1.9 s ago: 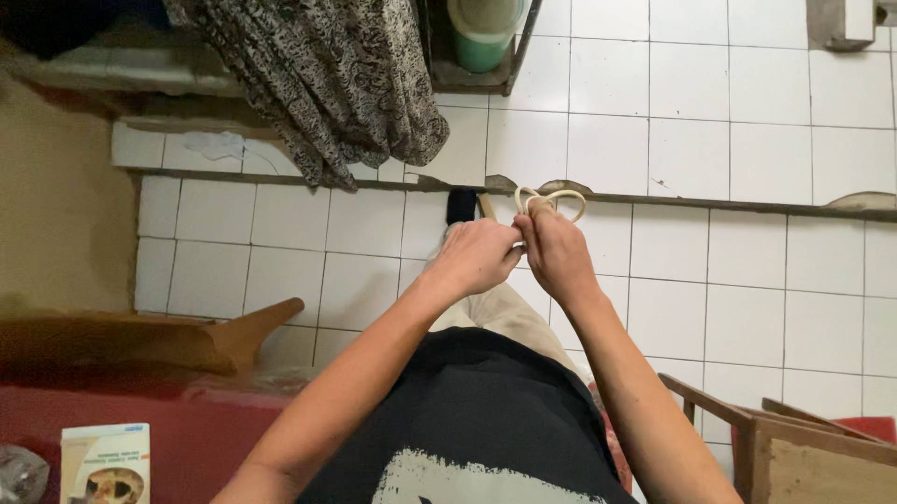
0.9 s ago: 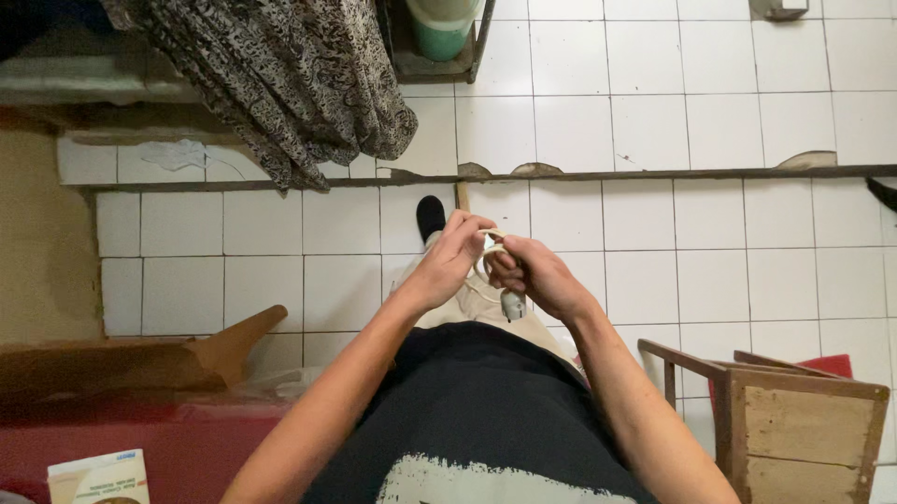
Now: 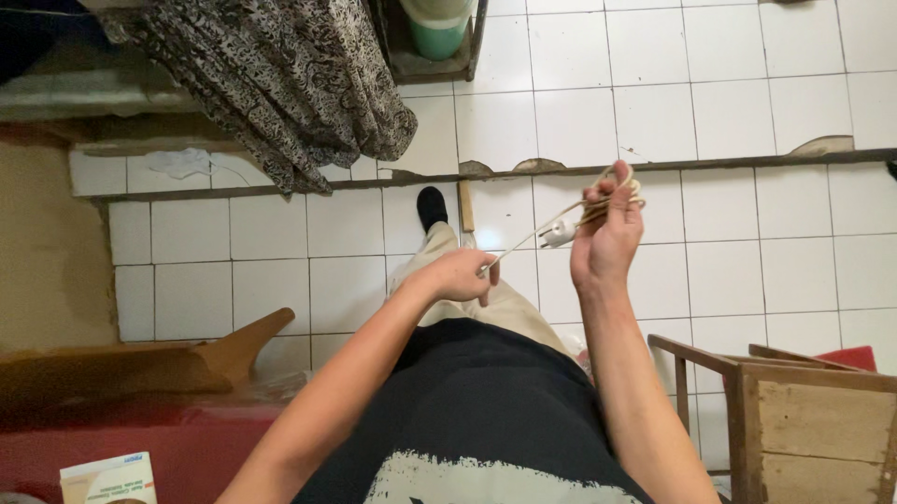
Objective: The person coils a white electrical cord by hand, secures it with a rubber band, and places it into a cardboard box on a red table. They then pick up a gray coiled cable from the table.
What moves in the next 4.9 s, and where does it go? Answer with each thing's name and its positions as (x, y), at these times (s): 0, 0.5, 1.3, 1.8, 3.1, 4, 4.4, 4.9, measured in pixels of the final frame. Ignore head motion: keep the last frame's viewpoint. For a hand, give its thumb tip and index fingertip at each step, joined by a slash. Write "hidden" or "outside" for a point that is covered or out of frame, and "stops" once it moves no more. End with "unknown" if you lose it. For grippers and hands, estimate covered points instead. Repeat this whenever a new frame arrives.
white extension cord with plug and socket strip: (605, 200) (527, 232) (499, 245) (520, 256) (523, 231) (542, 223) stops
left hand: (480, 284)/(493, 286) (451, 250)/(449, 254) (439, 244)/(458, 234) (375, 177)/(391, 190) (509, 212)/(531, 205) (535, 228)/(542, 209) (539, 218)/(543, 217) (522, 207)/(533, 200)
right hand: (632, 186)/(617, 163) (517, 241)/(510, 240) (522, 222)/(525, 257) (540, 229)/(548, 266) (549, 206)/(525, 228) (568, 204)/(554, 230) (559, 201)/(542, 227) (570, 198)/(539, 217)

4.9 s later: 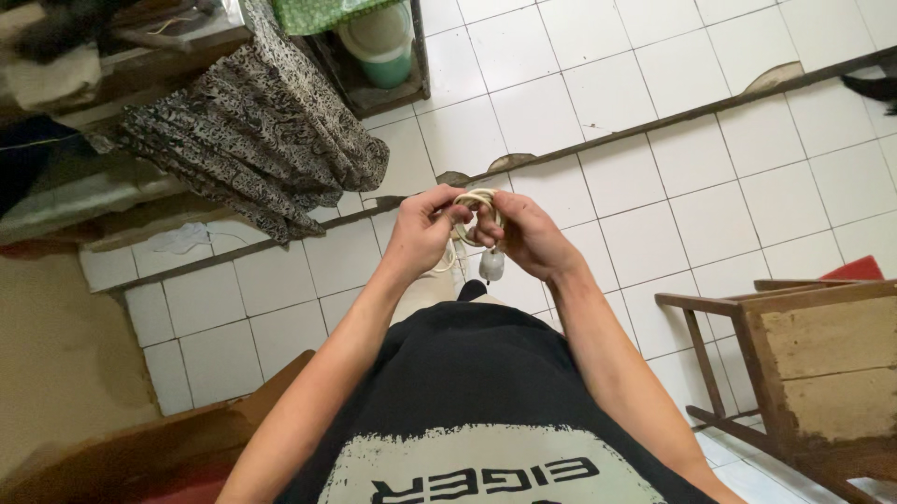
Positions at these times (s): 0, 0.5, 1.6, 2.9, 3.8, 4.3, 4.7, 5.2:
white extension cord with plug and socket strip: (476, 216) (485, 191) (461, 192) (494, 237) (531, 203) (582, 191) (580, 192) (604, 213)
left hand: (463, 206)/(473, 198) (466, 184)/(477, 162) (428, 219)/(442, 216) (491, 218)/(493, 213) (520, 234)/(526, 216) (534, 233)/(550, 221) (551, 233)/(546, 234) (580, 241)/(582, 227)
right hand: (500, 192)/(475, 214) (517, 162)/(506, 190) (442, 207)/(448, 201) (496, 222)/(507, 248) (557, 184)/(525, 181) (567, 192)/(566, 172) (558, 205)/(564, 198) (585, 218)/(577, 230)

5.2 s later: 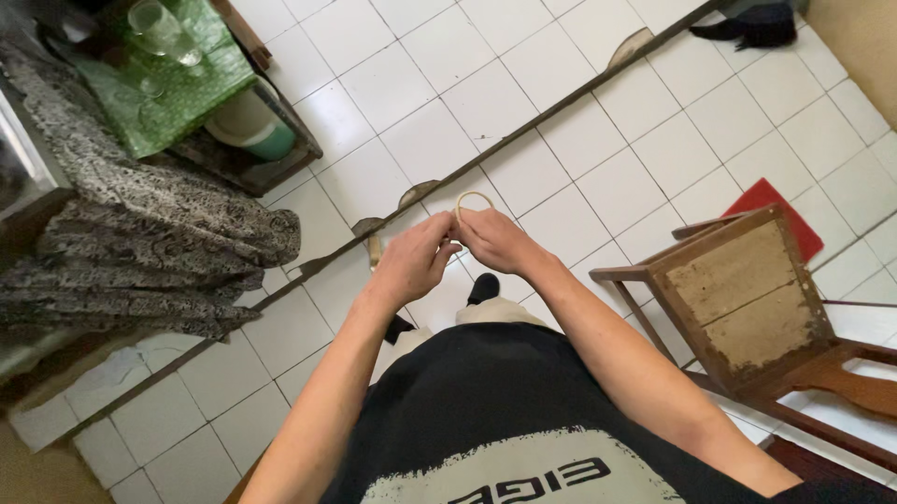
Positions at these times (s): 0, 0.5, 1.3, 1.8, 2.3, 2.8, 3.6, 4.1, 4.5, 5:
white extension cord with plug and socket strip: (468, 211) (471, 241) (547, 205) (566, 197) (587, 187) (551, 227) (598, 215) (587, 267) (597, 307) (604, 296)
left hand: (456, 249)/(451, 235) (478, 228)/(482, 218) (539, 196)/(551, 203) (539, 205)/(549, 219) (534, 242)/(545, 222) (523, 235)/(527, 224) (554, 256)/(563, 248) (566, 282)/(563, 279) (601, 288)/(596, 284) (620, 278)/(617, 271)
right hand: (455, 223)/(456, 234) (477, 225)/(485, 252) (575, 189)/(552, 204) (598, 185)/(583, 193) (587, 183)/(571, 180) (535, 232)/(539, 243) (614, 209)/(591, 191) (573, 264)/(569, 279) (596, 283)/(588, 309) (618, 267)/(600, 296)

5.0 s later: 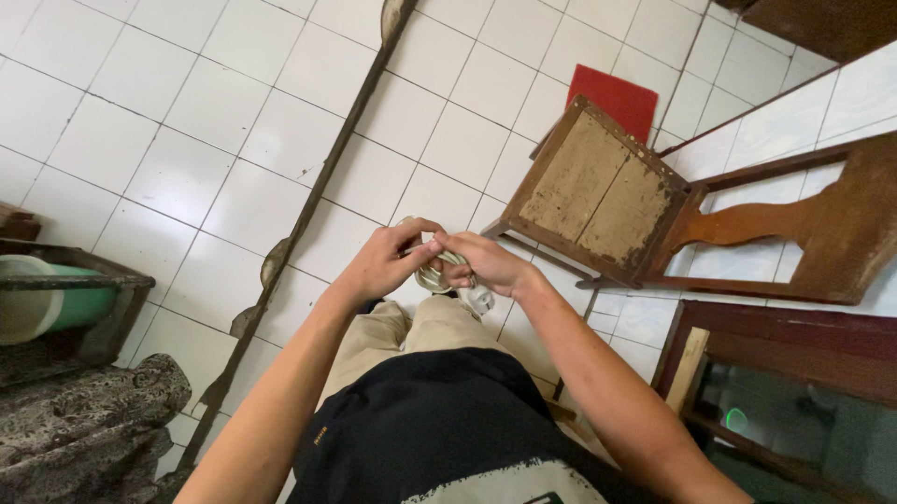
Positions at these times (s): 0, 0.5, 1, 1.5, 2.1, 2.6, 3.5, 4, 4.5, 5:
white extension cord with plug and socket strip: (440, 266) (400, 236) (370, 228) (363, 163) (338, 68) outside outside outside outside outside
left hand: (438, 244)/(443, 232) (393, 220)/(407, 215) (358, 206)/(368, 203) (351, 135)/(353, 139) (307, 28)/(336, 51) outside outside outside outside outside
right hand: (438, 230)/(439, 266) (414, 209)/(395, 233) (379, 191)/(367, 224) (381, 129)/(360, 152) (324, 22)/(333, 55) outside outside outside outside outside

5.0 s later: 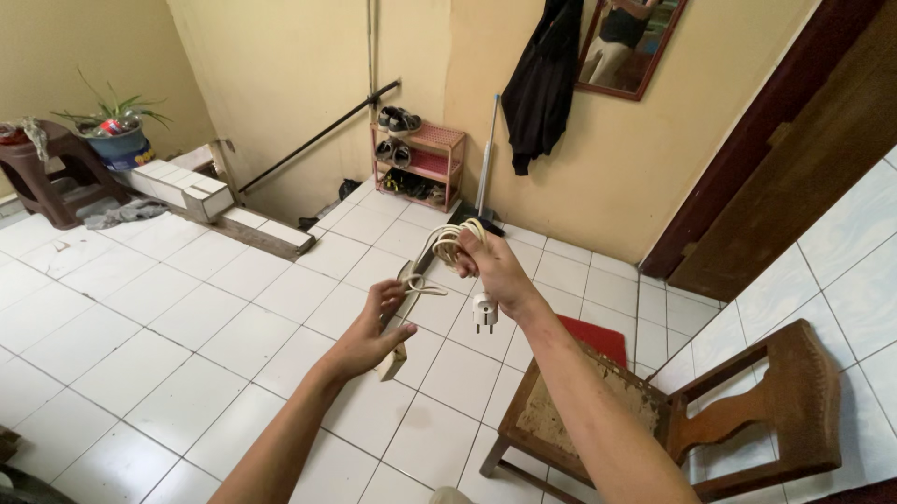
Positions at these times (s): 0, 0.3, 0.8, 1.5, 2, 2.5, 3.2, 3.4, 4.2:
white extension cord with plug and socket strip: (454, 244) (456, 245) (478, 230) (491, 174) (476, 173) (447, 207) (420, 200) (430, 189) (425, 211)
left hand: (409, 326)/(399, 292) (417, 285)/(414, 268) (415, 265)/(419, 278) (377, 293)/(382, 274) (387, 203)/(396, 210) (448, 205)/(451, 174) (405, 176)/(412, 164) (414, 179)/(413, 160) (433, 187)/(442, 181)
right hand: (464, 229)/(457, 252) (468, 228)/(457, 249) (486, 209)/(479, 234) (513, 146)/(494, 169) (495, 142)/(474, 167) (463, 169)/(442, 198) (441, 179)/(425, 200) (433, 182)/(418, 183) (443, 174)/(431, 200)

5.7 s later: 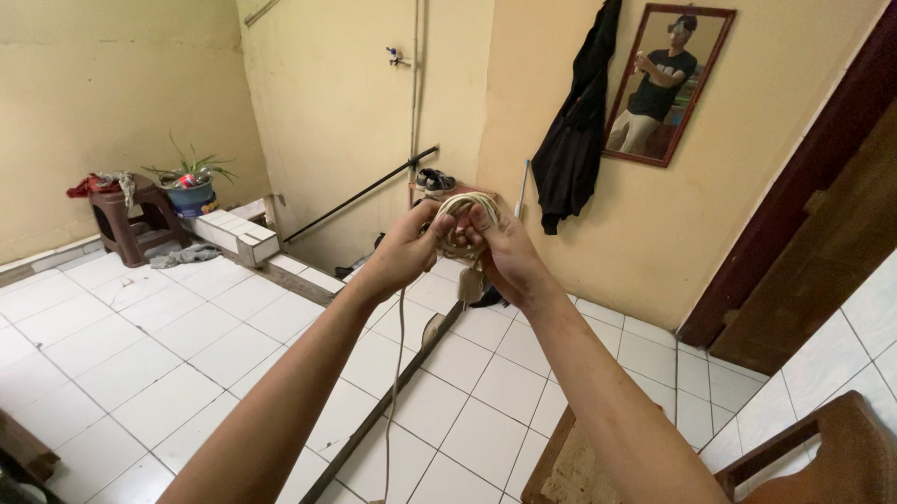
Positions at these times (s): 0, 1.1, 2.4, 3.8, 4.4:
white extension cord with plug and socket strip: (464, 224) (437, 212) (475, 192) (463, 225) (464, 202)
left hand: (452, 214)/(457, 217) (413, 211)/(420, 184) (442, 255)/(453, 246) (456, 234)/(462, 202) (440, 209)/(453, 173)
right hand: (478, 206)/(459, 209) (441, 200)/(424, 205) (456, 200)/(455, 215) (460, 210)/(449, 213) (460, 195)/(457, 192)

